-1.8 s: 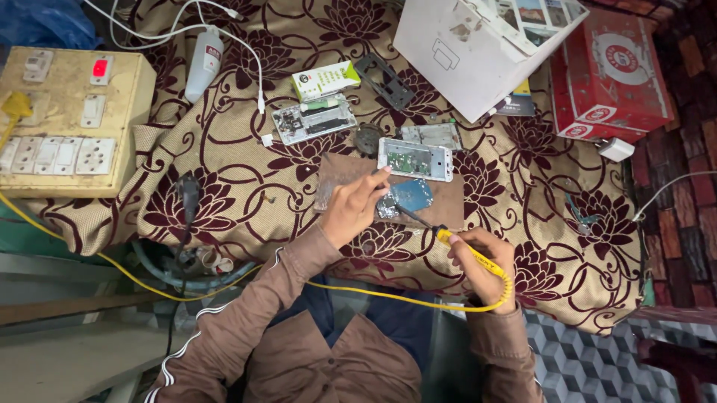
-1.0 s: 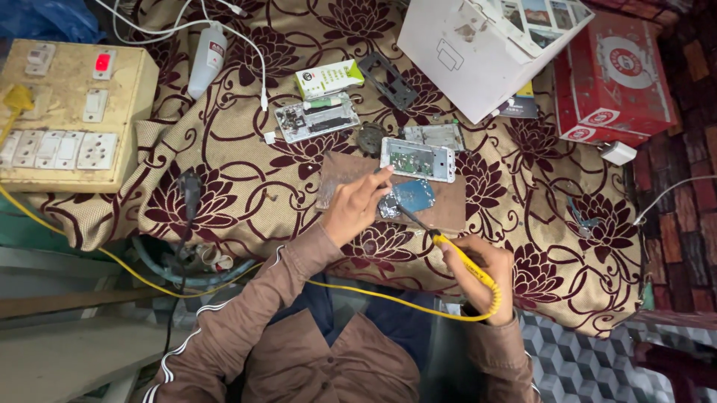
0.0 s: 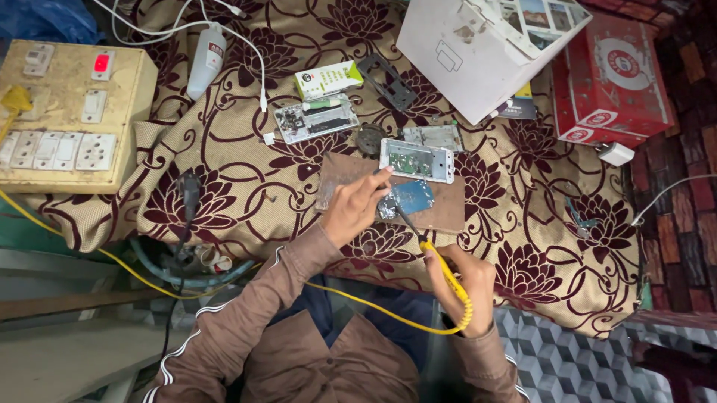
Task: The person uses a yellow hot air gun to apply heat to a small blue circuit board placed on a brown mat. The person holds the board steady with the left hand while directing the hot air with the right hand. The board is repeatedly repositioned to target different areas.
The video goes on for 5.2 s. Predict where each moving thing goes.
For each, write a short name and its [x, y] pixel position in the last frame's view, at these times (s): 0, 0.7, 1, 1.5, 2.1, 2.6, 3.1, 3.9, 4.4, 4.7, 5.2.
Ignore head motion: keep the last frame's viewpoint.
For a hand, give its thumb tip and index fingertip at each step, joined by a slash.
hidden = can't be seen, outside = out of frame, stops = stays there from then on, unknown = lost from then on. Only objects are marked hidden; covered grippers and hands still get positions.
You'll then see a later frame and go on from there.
yellow soldering iron: [428, 249] [439, 243] [450, 229] [443, 230] [454, 233] [439, 254] [425, 261] stops
right hand: [429, 251]/[433, 254] [448, 249]/[445, 252] [460, 235]/[456, 239] [452, 235]/[448, 238] [463, 240]/[459, 241] [446, 258]/[444, 258] [428, 266]/[431, 266] [433, 268]/[436, 267] stops

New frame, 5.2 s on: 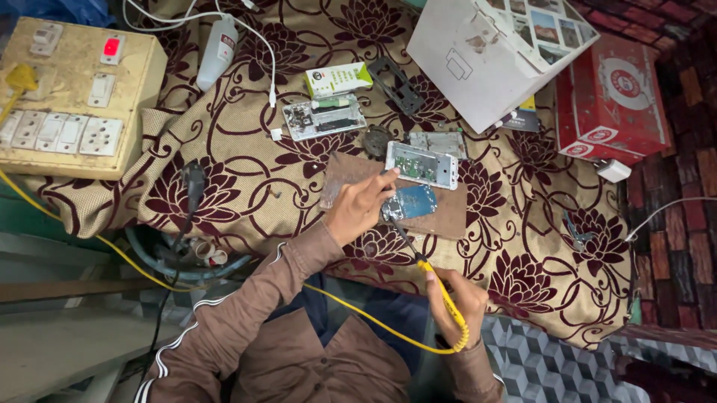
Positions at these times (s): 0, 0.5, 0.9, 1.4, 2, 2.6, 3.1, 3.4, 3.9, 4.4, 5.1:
yellow soldering iron: [426, 268] [459, 256] [445, 262] [431, 247] [431, 244] [433, 256] [434, 261] [446, 257] [442, 259] [436, 256] [434, 244]
right hand: [431, 273]/[433, 271] [465, 264]/[464, 265] [452, 267]/[452, 268] [435, 255]/[437, 255] [435, 249]/[436, 252] [437, 262]/[438, 263] [438, 267]/[439, 264] [452, 261]/[453, 260] [451, 265]/[450, 265] [443, 262]/[442, 267] [438, 250]/[438, 256]

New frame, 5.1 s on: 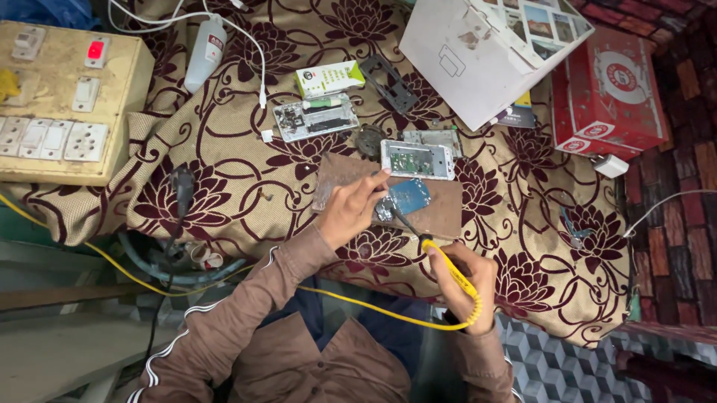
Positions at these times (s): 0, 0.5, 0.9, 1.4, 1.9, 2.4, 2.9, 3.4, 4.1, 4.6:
yellow soldering iron: [429, 245] [424, 248] [424, 250] [426, 250] [426, 253] [428, 251] [434, 245] [428, 251] [436, 238] [439, 234]
left hand: [380, 193]/[386, 168] [381, 193]/[386, 169] [381, 195]/[388, 172] [382, 195]/[387, 172] [371, 177]/[374, 152] stops
right hand: [433, 251]/[434, 258] [425, 257]/[429, 258] [424, 262]/[429, 252] [426, 262]/[431, 251] [427, 264]/[430, 258] [428, 260]/[430, 259] [442, 248]/[442, 263] [431, 262]/[433, 258] [435, 256]/[444, 243] [443, 239]/[450, 236]

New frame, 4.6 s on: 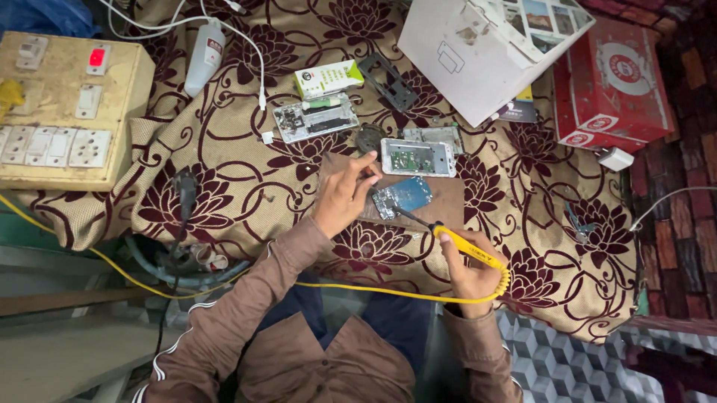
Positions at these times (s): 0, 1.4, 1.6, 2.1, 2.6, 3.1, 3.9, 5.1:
yellow soldering iron: [440, 232] [431, 243] [427, 247] [413, 253] [416, 251] [438, 240] [444, 239] [434, 243]
right hand: [445, 237]/[452, 233] [437, 240]/[440, 253] [428, 250]/[433, 256] [409, 267]/[413, 257] [414, 259]/[423, 259] [446, 241]/[445, 253] [451, 236]/[448, 249] [437, 245]/[441, 248]

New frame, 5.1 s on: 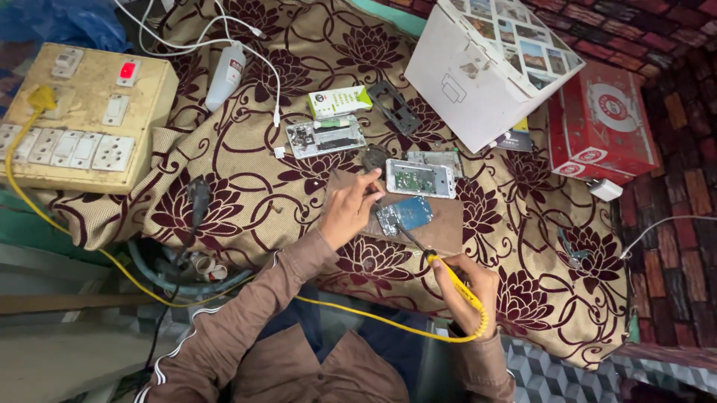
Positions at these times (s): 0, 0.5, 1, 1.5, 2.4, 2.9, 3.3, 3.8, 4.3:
right hand: [437, 262]/[441, 265] [431, 266]/[435, 271] [438, 262]/[437, 267] [418, 272]/[425, 266] [421, 271]/[428, 266] [419, 273]/[424, 267] [424, 266]/[429, 272] [419, 271]/[424, 263] [430, 261]/[433, 272]

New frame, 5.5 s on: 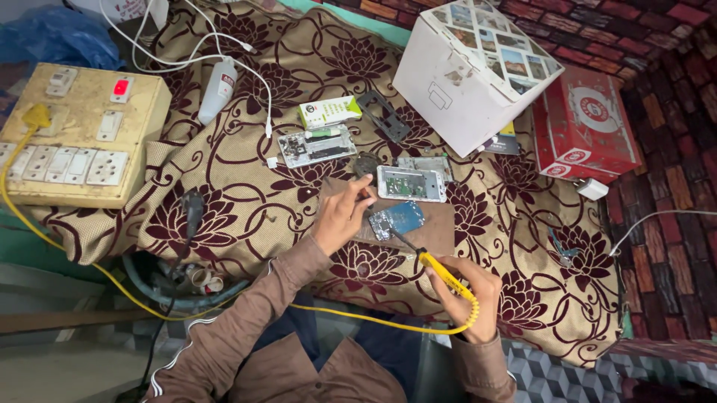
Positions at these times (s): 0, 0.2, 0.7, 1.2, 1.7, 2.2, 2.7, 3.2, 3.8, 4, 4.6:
right hand: [431, 269]/[439, 259] [434, 268]/[442, 259] [438, 271]/[446, 265] [435, 267]/[444, 262] [435, 268]/[443, 262] [434, 268]/[443, 263] [440, 265]/[445, 273] [430, 271]/[436, 274] [437, 267]/[446, 283] stops

